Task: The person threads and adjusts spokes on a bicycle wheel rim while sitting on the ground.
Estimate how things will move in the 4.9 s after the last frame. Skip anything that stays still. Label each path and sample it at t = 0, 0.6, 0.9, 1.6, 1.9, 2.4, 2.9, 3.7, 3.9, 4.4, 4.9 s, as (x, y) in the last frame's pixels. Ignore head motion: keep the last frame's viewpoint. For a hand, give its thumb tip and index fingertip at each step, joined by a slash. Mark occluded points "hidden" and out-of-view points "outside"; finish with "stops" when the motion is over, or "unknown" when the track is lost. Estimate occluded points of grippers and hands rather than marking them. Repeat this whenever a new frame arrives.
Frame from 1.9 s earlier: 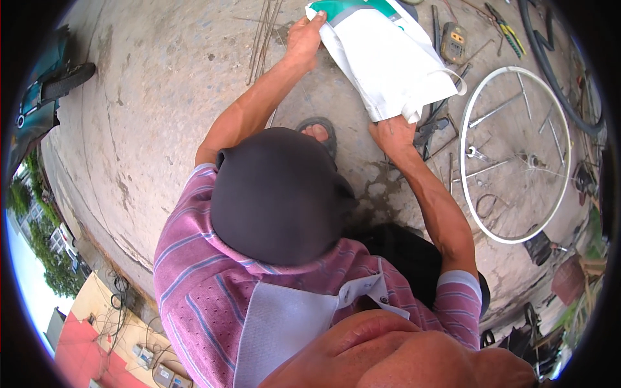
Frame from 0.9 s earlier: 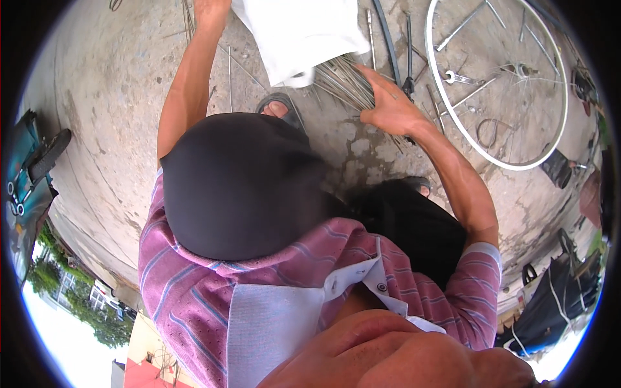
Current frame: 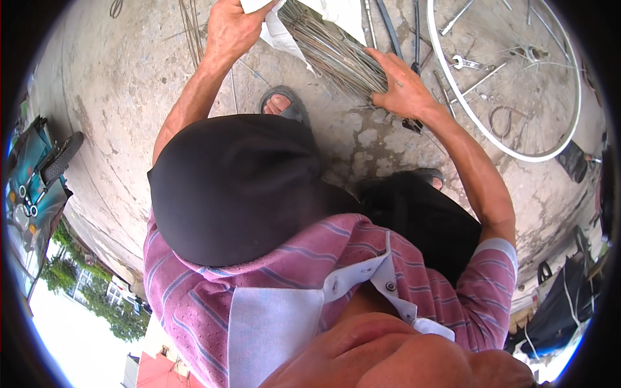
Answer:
white bag with teal print: (315, 14) (319, 18) (320, 21) (285, 39) (284, 34) (299, 27) (285, 23) (284, 29) (293, 33) (276, 34) (276, 34)
bundle of metal spokes: (335, 52) (331, 56) (324, 54) (353, 44) (357, 43) (375, 54) (377, 61) (382, 52) (374, 55) (377, 56) (371, 61)
left hand: outside (264, 7)/(263, 3) (263, 13)/(260, 10) (280, 5)/(271, 1) outside (303, 28)/outside (277, 18)/(279, 6) (274, 25)/(275, 13) (283, 26)/(280, 10) (342, 69)/(354, 59) (336, 71)/(340, 67)
right hand: (378, 96)/(370, 51) (340, 94)/(348, 45) (347, 80)/(332, 40) (370, 65)/(364, 13) (368, 57)/(364, 8) (368, 46)/(367, 19) (373, 31)/(358, 39) (374, 8)/(357, 14) (371, 15)/(348, 20) stops

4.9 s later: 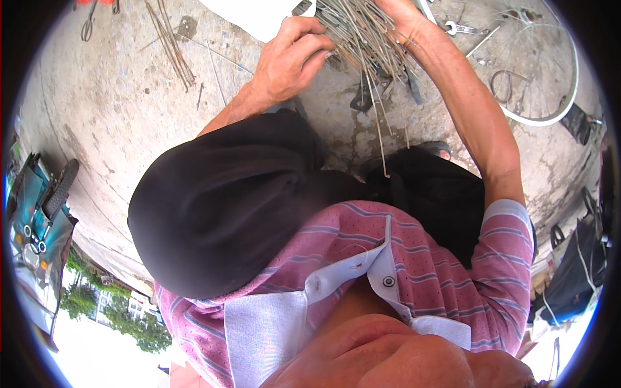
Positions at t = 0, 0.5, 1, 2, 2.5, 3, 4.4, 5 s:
bundle of metal spokes: (361, 35) (362, 40) (355, 39) (360, 37) (366, 42) (359, 29) (378, 35) (378, 36)
left hand: (324, 51)/(329, 45) (333, 53)/(331, 41) (325, 53)/(322, 42) (327, 58)/(337, 45) (335, 54)/(342, 47) (347, 45)/(349, 33) (355, 43)/(368, 34) (354, 43)/(365, 36)
right hand: outside outside outside outside outside/(327, 0) (360, 51)/(366, 38) (380, 62)/(390, 67) (380, 64)/(389, 70)

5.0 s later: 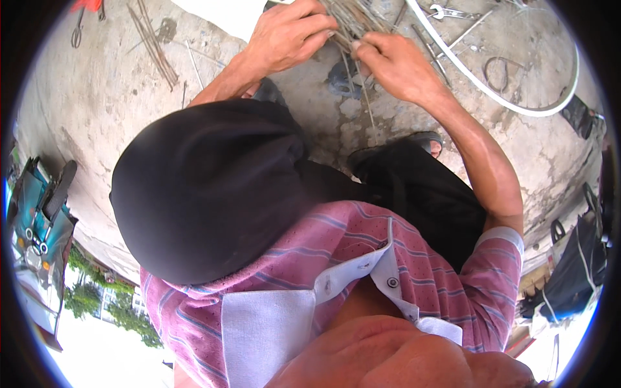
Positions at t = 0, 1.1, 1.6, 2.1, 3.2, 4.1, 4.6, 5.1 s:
bundle of metal spokes: (351, 23) (332, 4) stops
right hand: (355, 51)/(367, 58) (345, 47)/(354, 63) (344, 52)/(355, 67) (350, 61)/(362, 64) (350, 59)/(363, 59) (356, 54)/(371, 48) (357, 55)/(368, 53) (354, 53)/(369, 56)

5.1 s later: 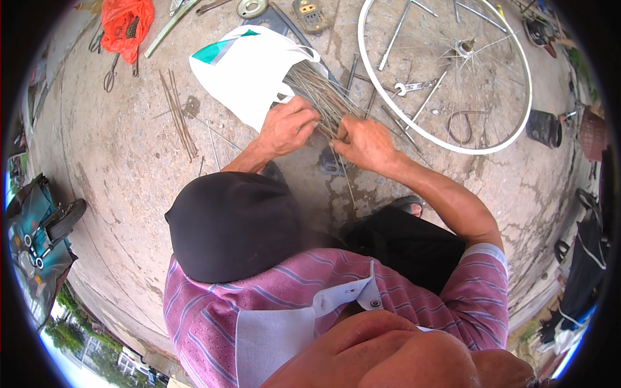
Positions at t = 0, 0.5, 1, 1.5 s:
bundle of metal spokes: (322, 96) (322, 96) (321, 103) (342, 114)
left hand: (312, 124)/(317, 118) (312, 123)/(317, 117) (302, 140)/(310, 130) (296, 94)/(311, 88)
right hand: (336, 138)/(349, 138) (341, 140)/(349, 134) (457, 78)/(462, 81) (514, 123)/(507, 117)

